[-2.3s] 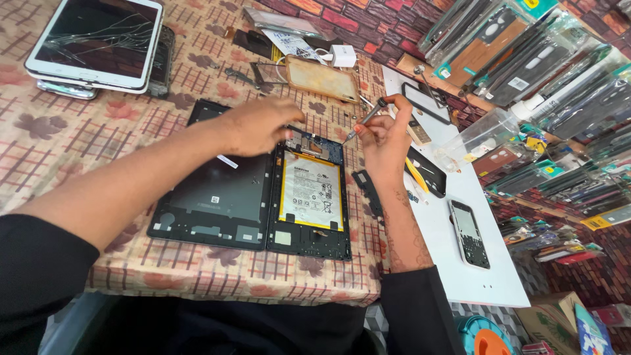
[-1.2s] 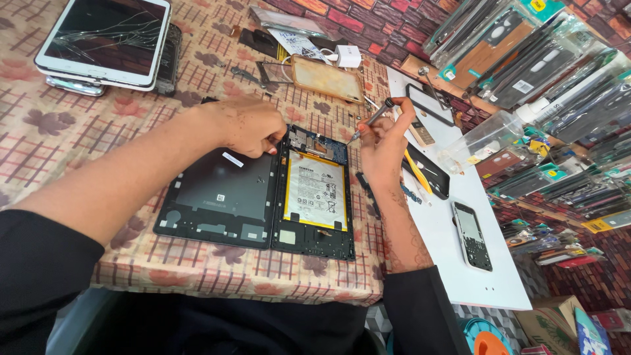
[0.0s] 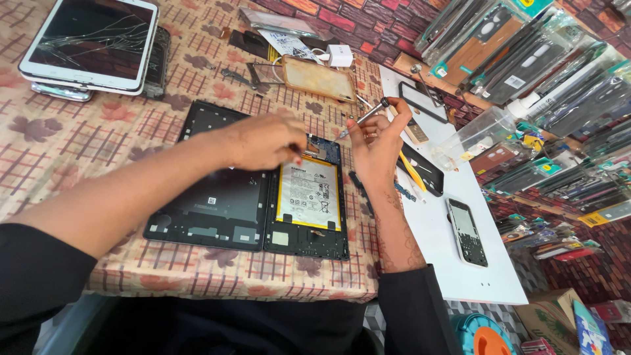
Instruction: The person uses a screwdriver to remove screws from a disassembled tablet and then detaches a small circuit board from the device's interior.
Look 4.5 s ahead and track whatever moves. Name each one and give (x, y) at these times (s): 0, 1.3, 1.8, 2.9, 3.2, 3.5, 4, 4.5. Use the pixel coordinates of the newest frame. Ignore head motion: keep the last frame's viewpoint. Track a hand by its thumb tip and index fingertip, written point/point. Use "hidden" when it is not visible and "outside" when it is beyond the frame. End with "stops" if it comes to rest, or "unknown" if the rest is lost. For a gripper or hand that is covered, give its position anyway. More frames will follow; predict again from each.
silver precision screwdriver: (364, 118) (329, 136) (364, 119) (354, 124) (354, 123) (354, 124) (353, 134) (353, 135)
left hand: (299, 163)/(293, 155) (278, 151)/(287, 153) stops
right hand: (351, 120)/(389, 98) (319, 144)/(349, 109) (354, 118)/(395, 103) (344, 123)/(382, 106) (344, 124)/(381, 106) (345, 124)/(381, 107) (350, 128)/(378, 126) (351, 129)/(378, 128)

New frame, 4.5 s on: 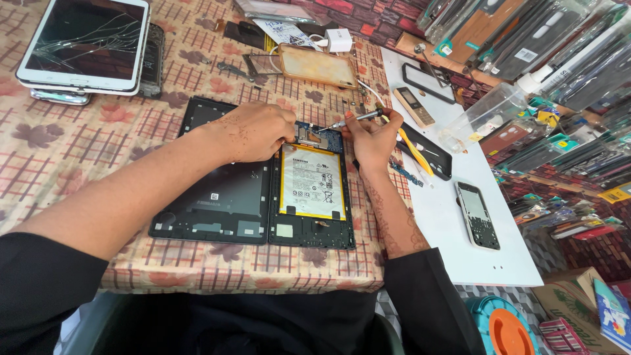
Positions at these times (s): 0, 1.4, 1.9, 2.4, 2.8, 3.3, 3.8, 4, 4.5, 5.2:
silver precision screwdriver: (352, 120) (358, 109) (354, 110) (355, 112) (356, 110) (358, 107) (359, 107) (354, 110) (351, 109) (342, 105)
left hand: (277, 142)/(284, 143) (284, 154)/(297, 137) (285, 154)/(296, 139) (299, 155)/(311, 130) (302, 152)/(310, 132) (306, 150)/(314, 133) (303, 148)/(312, 134) (301, 143)/(307, 131) (302, 144)/(308, 131) (299, 151)/(306, 129)
right hand: (350, 115)/(378, 111) (350, 107)/(387, 91) (344, 108)/(379, 95) (347, 109)/(383, 96) (346, 108)/(382, 94) (349, 105)/(386, 90) (349, 106)/(386, 90) (347, 107)/(383, 90) (343, 108)/(379, 90) (332, 110)/(366, 84)

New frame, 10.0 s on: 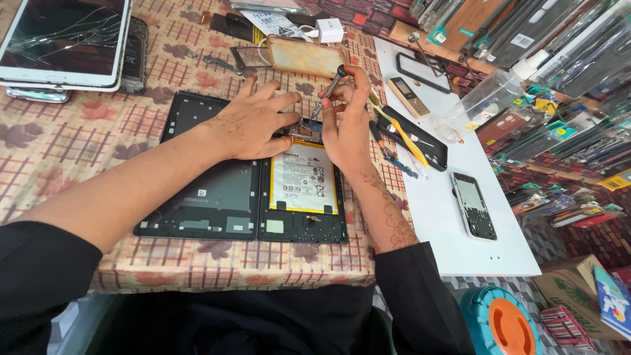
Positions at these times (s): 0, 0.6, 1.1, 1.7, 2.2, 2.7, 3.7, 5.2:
left hand: (288, 145)/(294, 121) (290, 146)/(294, 120) (291, 145)/(295, 119) (292, 146)/(296, 116) (291, 139)/(297, 115) (296, 136)/(298, 117) (275, 126)/(278, 109) (280, 138)/(276, 127)
right hand: (329, 101)/(350, 65) (329, 100)/(350, 65) (330, 100)/(352, 66) (314, 100)/(344, 67) (329, 102)/(350, 65) (319, 100)/(348, 64) stops

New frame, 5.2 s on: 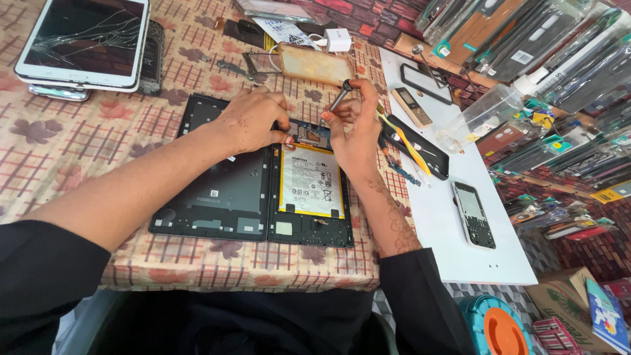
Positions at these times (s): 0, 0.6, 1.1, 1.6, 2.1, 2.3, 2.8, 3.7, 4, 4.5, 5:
silver precision screwdriver: (336, 102) (338, 101) (343, 99) (337, 99) (329, 103) (331, 101) (334, 104) (317, 115) (318, 116) (309, 121) (308, 121)
left hand: (289, 145)/(285, 134) (288, 162)/(281, 143) (291, 151)/(282, 142) (254, 113)/(255, 100) (252, 125)/(256, 108) (252, 121)/(255, 106) (252, 121)/(252, 110) (250, 119)/(260, 108) (258, 126)/(266, 120) (257, 132)/(255, 117) (256, 135)/(258, 116)
right hand: (329, 113)/(356, 80) (331, 111)/(355, 81) (322, 111)/(361, 75) (330, 110)/(352, 80) (312, 113)/(344, 83) (312, 112)/(348, 80) (324, 112)/(357, 83) (309, 117)/(323, 95) (307, 117)/(328, 98) stops

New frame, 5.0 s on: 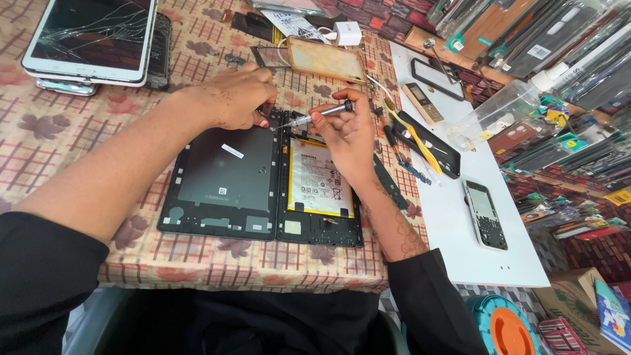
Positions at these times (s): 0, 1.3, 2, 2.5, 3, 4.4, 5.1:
silver precision screwdriver: (315, 115) (332, 113) (332, 114) (330, 115) (326, 115) (325, 115) (317, 106)
left hand: (263, 129)/(265, 111) (254, 124)/(284, 127) (255, 121)/(285, 126) (256, 122)/(285, 126) (283, 131)/(278, 124) stops
right hand: (316, 116)/(335, 96) (333, 110)/(351, 91) (331, 112)/(348, 92) (329, 112)/(346, 92) (325, 114)/(342, 91) (322, 114)/(344, 86) (309, 112)/(328, 74)

